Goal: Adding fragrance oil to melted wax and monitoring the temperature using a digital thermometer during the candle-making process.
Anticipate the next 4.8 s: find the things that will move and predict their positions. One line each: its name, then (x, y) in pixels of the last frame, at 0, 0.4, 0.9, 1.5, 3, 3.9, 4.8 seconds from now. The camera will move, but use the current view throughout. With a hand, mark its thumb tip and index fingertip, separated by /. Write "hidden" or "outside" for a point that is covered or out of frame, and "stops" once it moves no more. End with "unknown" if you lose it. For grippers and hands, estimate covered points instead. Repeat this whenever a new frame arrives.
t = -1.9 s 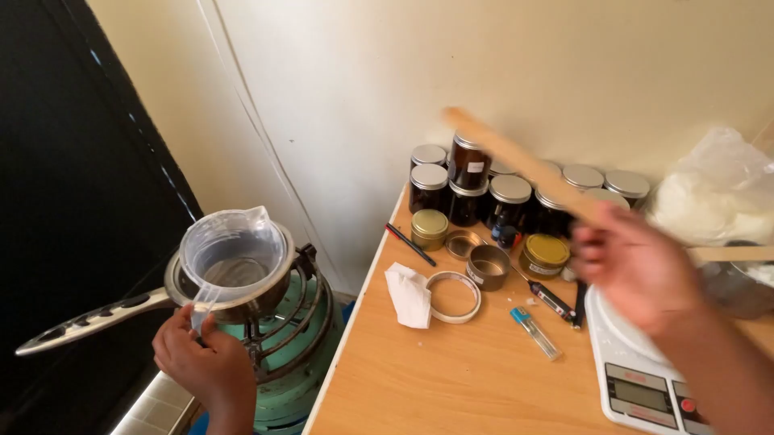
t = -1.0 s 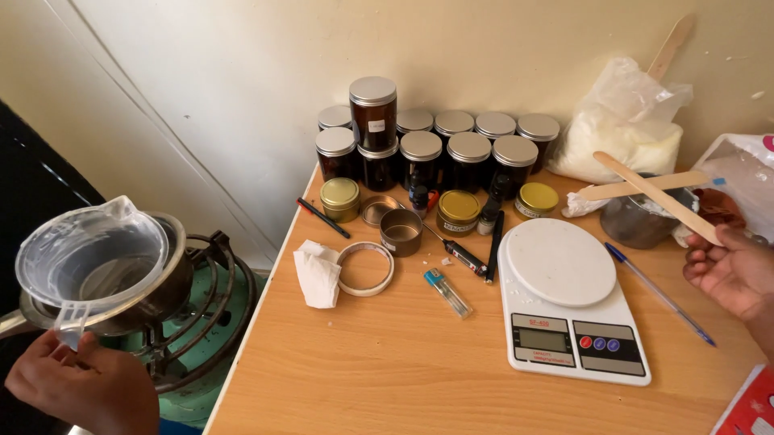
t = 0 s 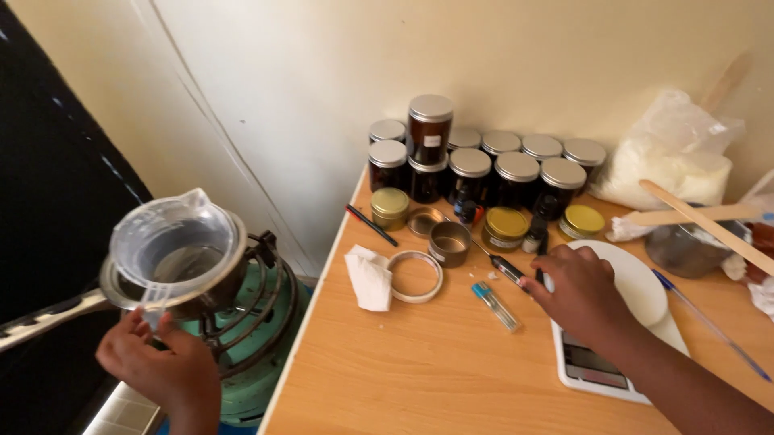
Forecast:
black digital probe thermometer: (504, 267) (511, 229) (357, 155) (255, 183) (213, 224) (220, 229) (218, 232)
right hand: (523, 283)/(536, 272) (529, 231)/(536, 213) (384, 144)/(395, 125) (272, 170)/(282, 156) (223, 220)/(227, 197) (233, 223)/(236, 204) (230, 226)/(235, 206)

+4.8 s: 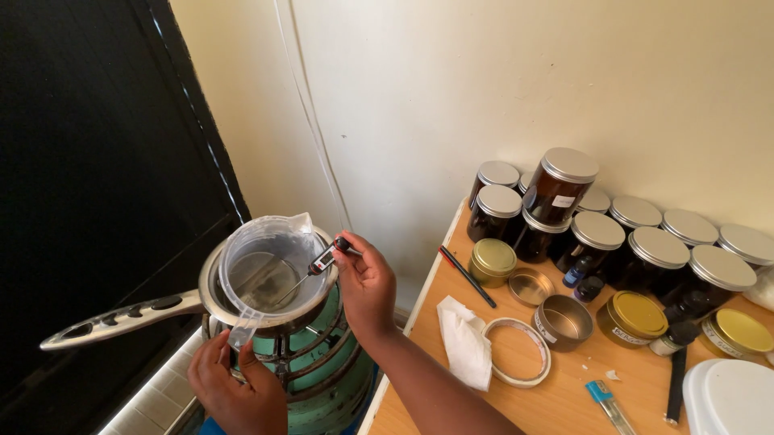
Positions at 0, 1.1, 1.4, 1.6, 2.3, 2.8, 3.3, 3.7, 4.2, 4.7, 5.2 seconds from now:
black digital probe thermometer: (323, 260) (327, 256) (328, 257) (328, 258) (328, 258) (329, 257) (328, 257) (327, 259) (327, 262) (325, 266) (312, 284)

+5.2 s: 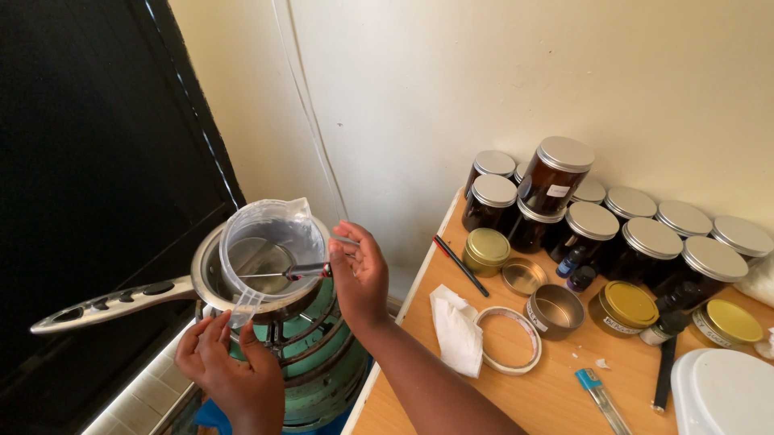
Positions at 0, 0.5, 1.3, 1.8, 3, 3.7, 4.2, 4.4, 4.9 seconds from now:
black digital probe thermometer: (304, 272) (301, 275) (301, 278) (299, 279) (323, 248) stops
left hand: (245, 328)/(227, 315) (246, 327)/(224, 316) (243, 329)/(223, 315) (243, 327)/(224, 315) (254, 327)/(233, 316) (265, 341)/(227, 332) (330, 351)/(332, 348) (345, 353)/(345, 357) (337, 336)/(331, 344)
right hand: (335, 248)/(340, 226) (375, 242)/(372, 234) (347, 254)/(333, 260) (311, 299)/(313, 256) (337, 252)/(340, 226) (333, 254)/(336, 233) stops

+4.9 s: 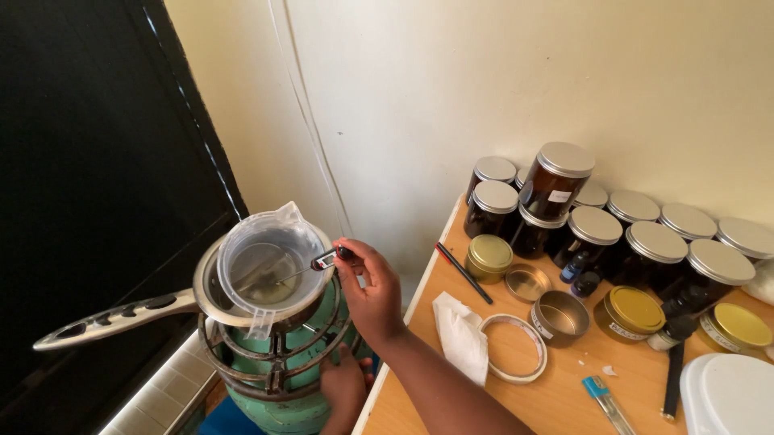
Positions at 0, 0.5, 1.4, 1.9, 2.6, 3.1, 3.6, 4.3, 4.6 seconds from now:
black digital probe thermometer: (324, 260) (322, 260) (322, 261) (322, 260) (323, 262) (323, 261) (311, 251) stops
clear plastic measuring jug: (270, 262) (270, 262) (270, 262) (270, 262) (270, 262) (266, 266) (253, 262) (259, 263) (262, 261)
left hand: (341, 344)/(335, 352) (331, 338)/(359, 349) (332, 336)/(347, 345) (344, 347)/(352, 347) (246, 360)/(221, 357) (270, 346)/(251, 340) (242, 339)/(212, 326) (239, 340)/(206, 322) (243, 339)/(214, 319)
right hand: (338, 262)/(341, 242) (338, 263)/(340, 242) (338, 262)/(341, 242) (339, 263)/(342, 243) (340, 265)/(341, 243) (337, 264)/(339, 242) (320, 247)/(321, 222) (315, 255)/(319, 231) (320, 254)/(324, 231)

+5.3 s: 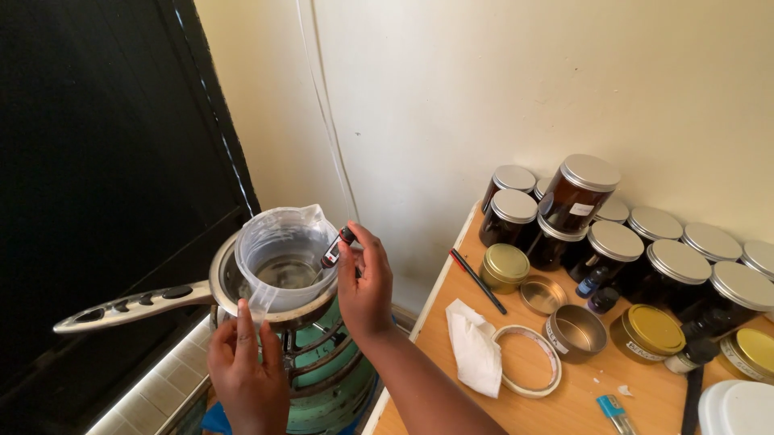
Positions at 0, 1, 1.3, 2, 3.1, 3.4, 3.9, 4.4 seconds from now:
left hand: (265, 327)/(239, 301) (261, 333)/(234, 310) (265, 332)/(238, 309) (268, 332)/(244, 310) (275, 332)/(247, 307) (276, 334)/(249, 310) stops

